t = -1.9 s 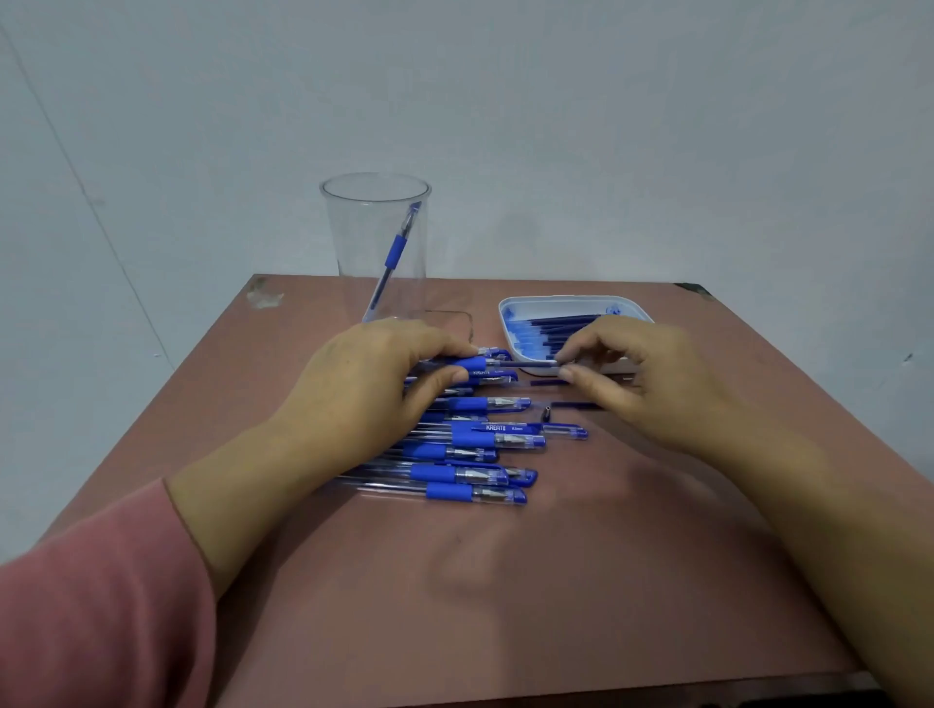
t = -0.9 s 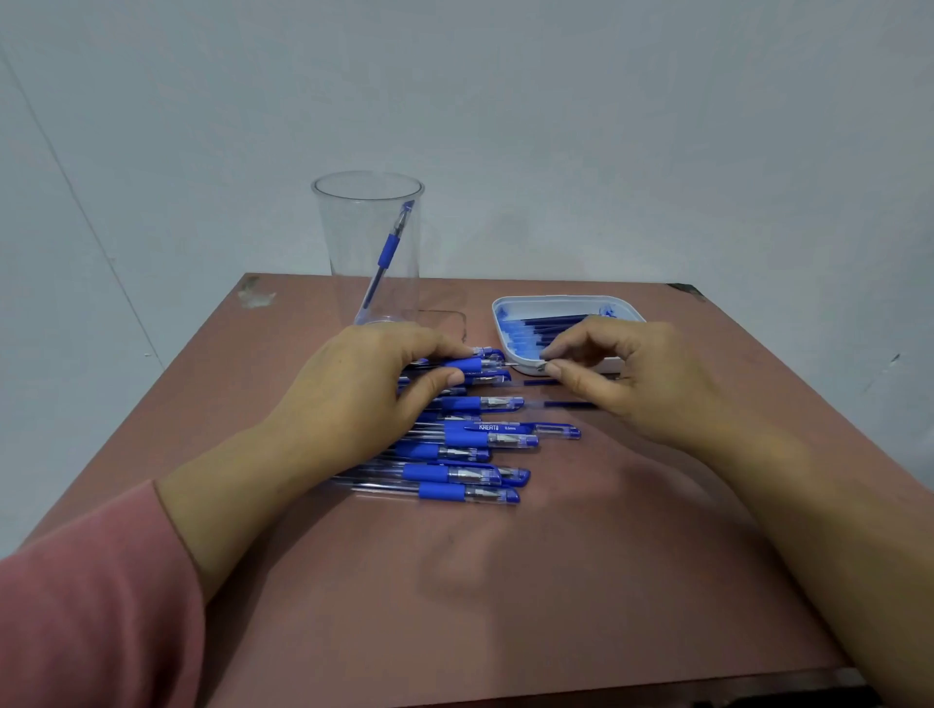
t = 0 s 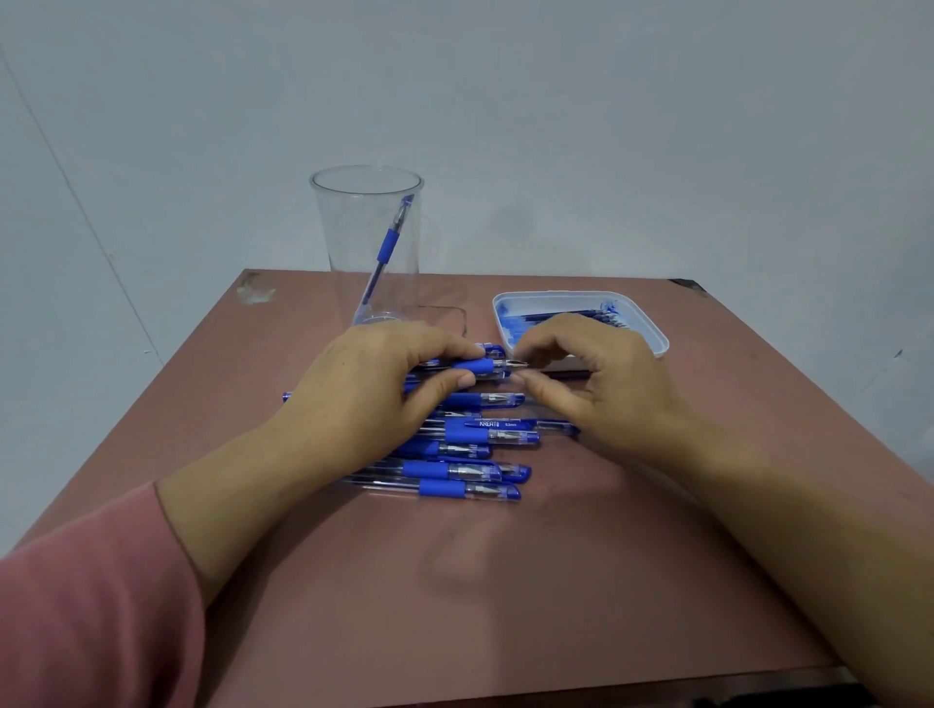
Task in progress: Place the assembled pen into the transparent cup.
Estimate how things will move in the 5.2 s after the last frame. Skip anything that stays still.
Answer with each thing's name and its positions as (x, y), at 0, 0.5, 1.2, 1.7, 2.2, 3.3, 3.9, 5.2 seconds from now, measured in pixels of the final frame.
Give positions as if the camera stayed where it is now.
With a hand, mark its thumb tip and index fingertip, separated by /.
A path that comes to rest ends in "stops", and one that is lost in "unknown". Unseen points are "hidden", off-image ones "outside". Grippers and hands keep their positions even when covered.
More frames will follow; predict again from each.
blue gel pen: (442, 368) (440, 369) (441, 372) (439, 364) (439, 364) (445, 373) (447, 366) (371, 266)
clear pen cap with blue clip: (555, 426) (555, 426) (555, 426) (555, 426) (566, 381) (515, 371) (522, 356) hidden
left hand: (466, 372)/(480, 344) (467, 372)/(483, 342) (476, 377)/(491, 350) (465, 368)/(479, 343) (456, 372)/(476, 341) (465, 370)/(476, 349) (471, 386)/(470, 337) (432, 464)/(412, 357)
right hand: (516, 372)/(508, 350) (509, 374)/(497, 342) (512, 377)/(509, 352) (552, 390)/(552, 367) (572, 396)/(574, 388) (516, 373)/(511, 355) (520, 362)/(511, 343) (475, 325)/(461, 303)

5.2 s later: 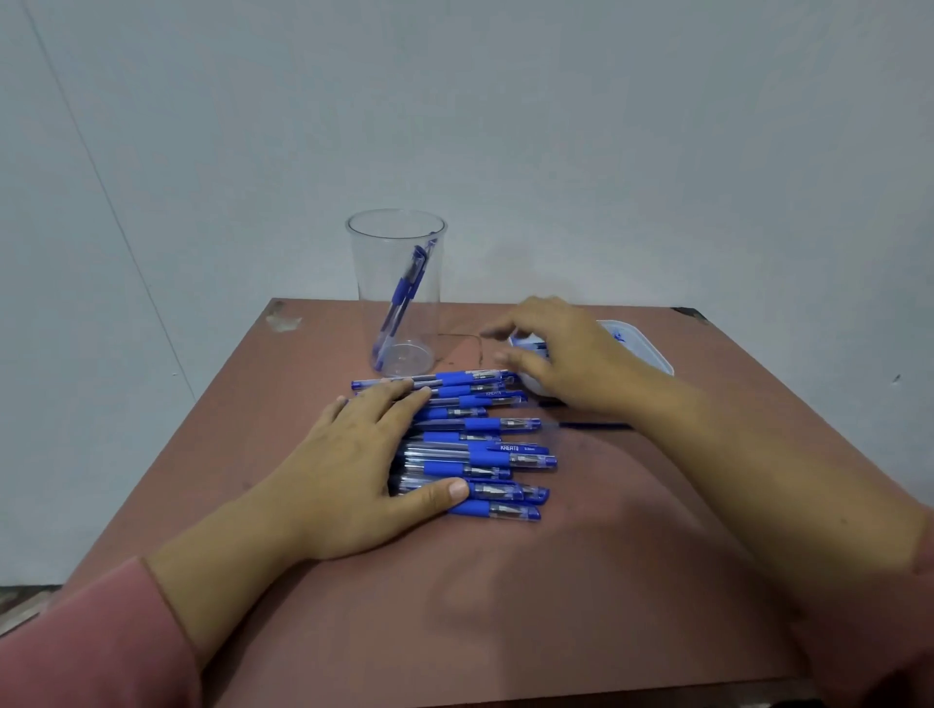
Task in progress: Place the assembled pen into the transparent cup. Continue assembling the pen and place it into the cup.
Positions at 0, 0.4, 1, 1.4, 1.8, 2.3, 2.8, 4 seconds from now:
blue gel pen: (445, 391) (445, 391) (484, 387) (471, 396) (471, 392) (457, 398) (449, 390) (467, 402)
clear pen cap with blue clip: hidden hidden (559, 389) (549, 383) (542, 385) (560, 388) (552, 410) hidden
left hand: (460, 482)/(436, 383) (460, 479)/(434, 380) (509, 392)/(518, 363) (512, 406)/(517, 372) (504, 394)/(510, 375) (486, 402)/(499, 375) (478, 396)/(485, 368) (494, 412)/(508, 386)
right hand: (494, 353)/(480, 333) (498, 405)/(492, 383) (546, 396)/(530, 385) (543, 392)/(539, 371) (541, 386)/(539, 378) (564, 391)/(563, 382) (561, 417)/(546, 397) (526, 408)/(529, 392)

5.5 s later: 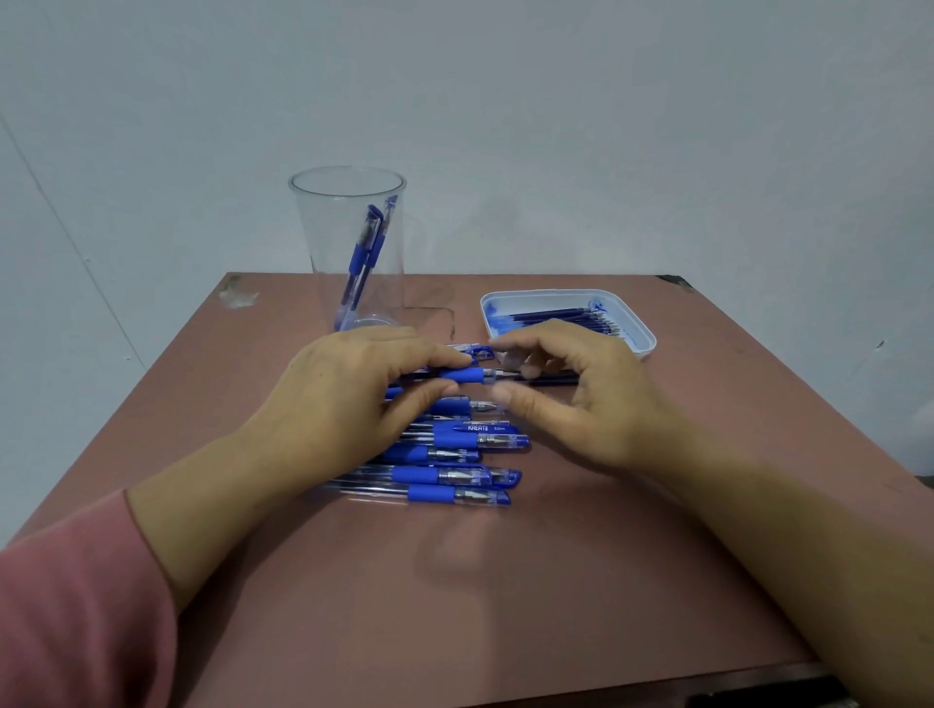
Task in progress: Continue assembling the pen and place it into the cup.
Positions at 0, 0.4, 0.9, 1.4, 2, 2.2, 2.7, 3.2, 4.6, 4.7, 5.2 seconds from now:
blue gel pen: (430, 375) (426, 371) (423, 371) (426, 376) (429, 375) (429, 375) (422, 371) (420, 369) (411, 356) stops
metal pen tip cone: (498, 375) (515, 364) (541, 412) (530, 408) stops
blue ink refill: hidden hidden hidden (492, 373) (501, 371) (498, 374) (533, 359) (558, 379) stops
blue ink refill: hidden hidden hidden hidden hidden hidden hidden hidden (551, 319) (546, 342) (535, 353)
left hand: (452, 380)/(468, 354) (448, 371)/(461, 346) (442, 374)/(457, 347) (444, 379)/(459, 351) (445, 382)/(462, 353) (446, 385)/(463, 356) (437, 376)/(452, 350) (430, 374)/(446, 349) (430, 363)/(443, 333) stops
right hand: (494, 385)/(487, 346) (522, 360)/(509, 346) (542, 407)/(519, 407) (529, 405)/(513, 376) (532, 374)/(521, 354) (511, 376)/(494, 361) (549, 360)/(531, 348) (564, 371)/(547, 365) (562, 336)/(553, 320) (558, 355)/(551, 341) (548, 364)/(544, 353)

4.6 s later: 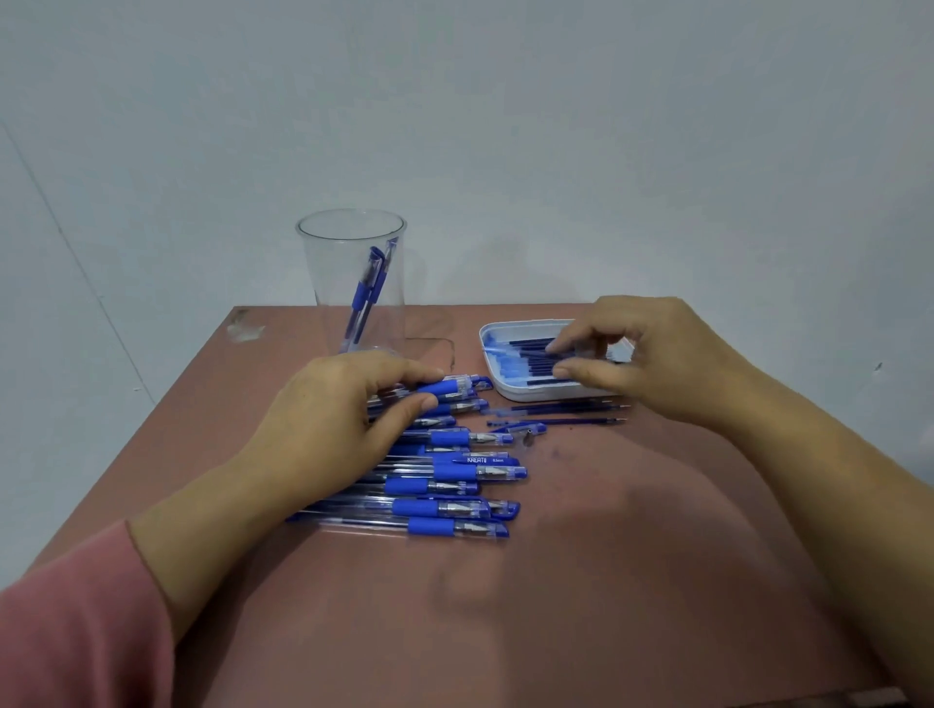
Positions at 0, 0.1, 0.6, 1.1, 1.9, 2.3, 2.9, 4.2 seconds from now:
blue gel pen: (412, 390) (412, 390) (411, 387) (405, 385) (415, 397) (417, 397) (419, 398) (424, 410)
metal pen tip cone: (528, 439) (528, 439) (528, 439) (528, 439) (528, 439) (528, 439) (528, 439) (497, 409)
blue ink refill: (546, 353) (542, 375) (531, 386) (527, 387) (507, 390) (501, 393) (483, 393) hidden
left hand: (430, 397)/(442, 367) (429, 396)/(442, 366) (430, 395)/(443, 362) (431, 390)/(443, 359) (439, 403)/(454, 373) (441, 399)/(456, 373) (438, 403)/(454, 374) (454, 413)/(469, 386)
right hand: (557, 369)/(548, 354) (553, 387)/(547, 374) (544, 397)/(540, 386) (540, 397)/(537, 391) (524, 396)/(514, 387) (516, 398)/(504, 386) (536, 428)/(519, 407) (490, 413)/(487, 387)

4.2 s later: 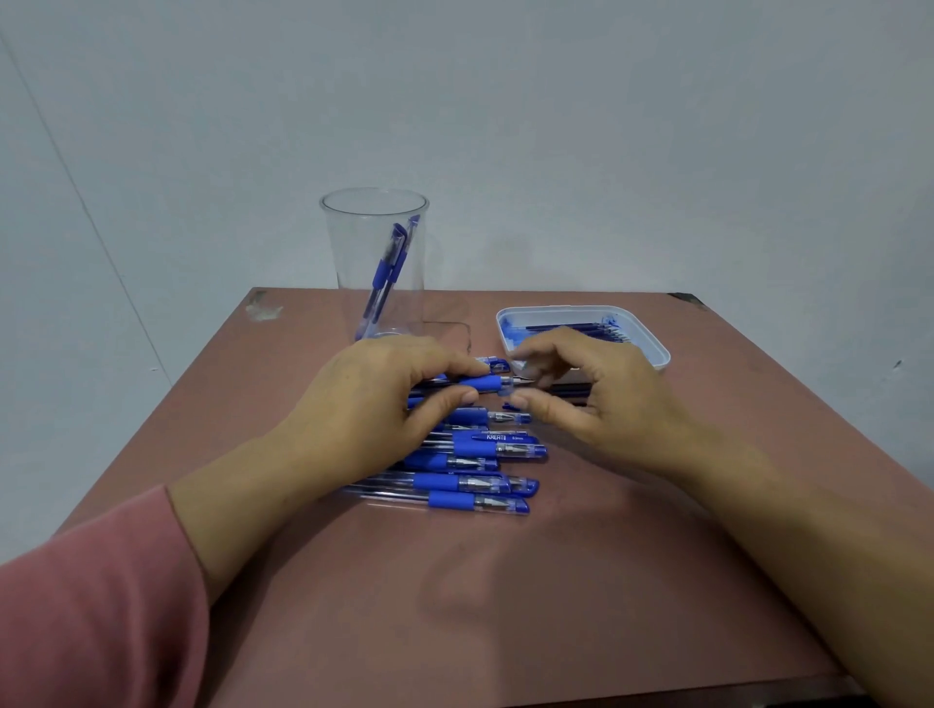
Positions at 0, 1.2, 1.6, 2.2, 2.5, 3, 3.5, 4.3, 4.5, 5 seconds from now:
blue gel pen: (445, 385) (447, 383) (440, 375) (442, 379) (441, 379) (444, 387) (451, 385) (437, 176) (408, 214) (370, 276)
clear pen cap with blue clip: (536, 407) (536, 407) (536, 407) (536, 407) (536, 375) (524, 383) (539, 369) (512, 148) (453, 163) hidden
metal pen tip cone: (520, 384) (515, 379) (508, 368) (509, 374) hidden hidden hidden hidden hidden hidden
left hand: (476, 389)/(490, 363) (476, 390)/(494, 361) (466, 380)/(480, 352) (464, 385)/(482, 355) (466, 386)/(482, 356) (474, 388)/(487, 366) (473, 409)/(470, 345) (459, 478)/(424, 373) stops
right hand: (511, 390)/(509, 364) (518, 379)/(512, 373) (543, 377)/(532, 352) (548, 397)/(544, 393) (552, 379)/(544, 372) (522, 387)/(517, 371) (530, 378)/(523, 364) (500, 162)/(494, 144) (457, 177)/(432, 147) (477, 349)/(466, 333)

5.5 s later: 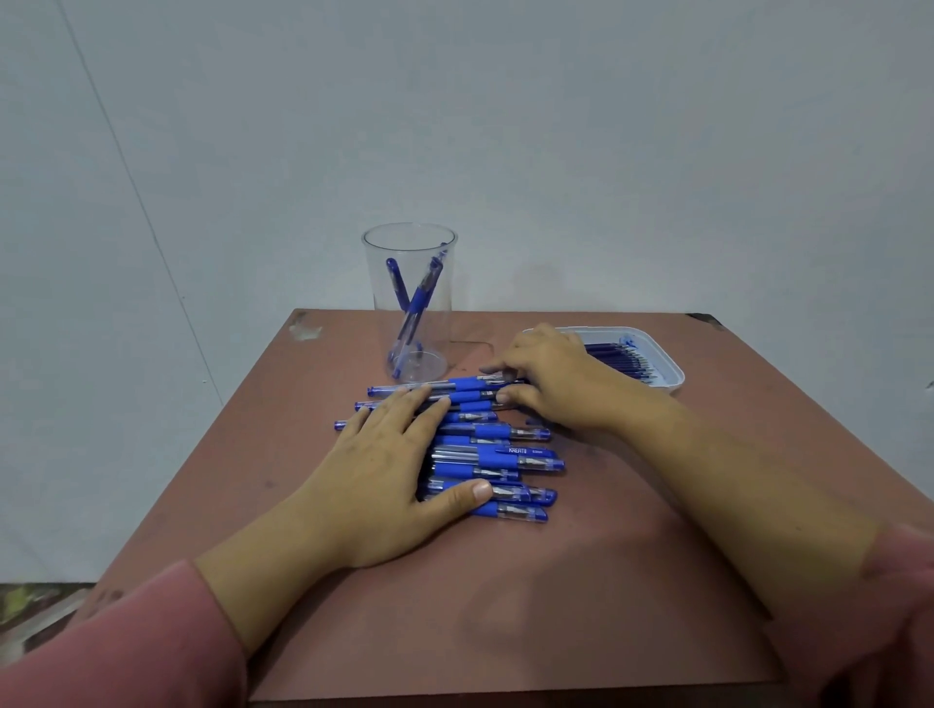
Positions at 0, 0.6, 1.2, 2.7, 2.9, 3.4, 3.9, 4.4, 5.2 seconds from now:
blue gel pen: (441, 387) (444, 384) (516, 349) (486, 406) (485, 406) (481, 397) (473, 391) (480, 402) (483, 405)
clear pen cap with blue clip: hidden hidden (579, 335) (544, 398) (544, 398) (540, 389) (585, 411) (572, 450) (572, 450)
left hand: (483, 485)/(452, 390) (483, 485)/(451, 391) (495, 414)/(476, 335) (516, 402)/(541, 395) (516, 403)/(541, 393) (513, 395)/(525, 380) (478, 388)/(512, 355) (500, 408)/(516, 375) (511, 410)/(526, 378)
right hand: (492, 386)/(473, 358) (488, 390)/(471, 364) (556, 344)/(547, 325) (547, 399)/(556, 391) (548, 401)/(554, 394) (546, 387)/(542, 379) (582, 417)/(588, 408) (570, 425)/(571, 406) (538, 400)/(534, 395)

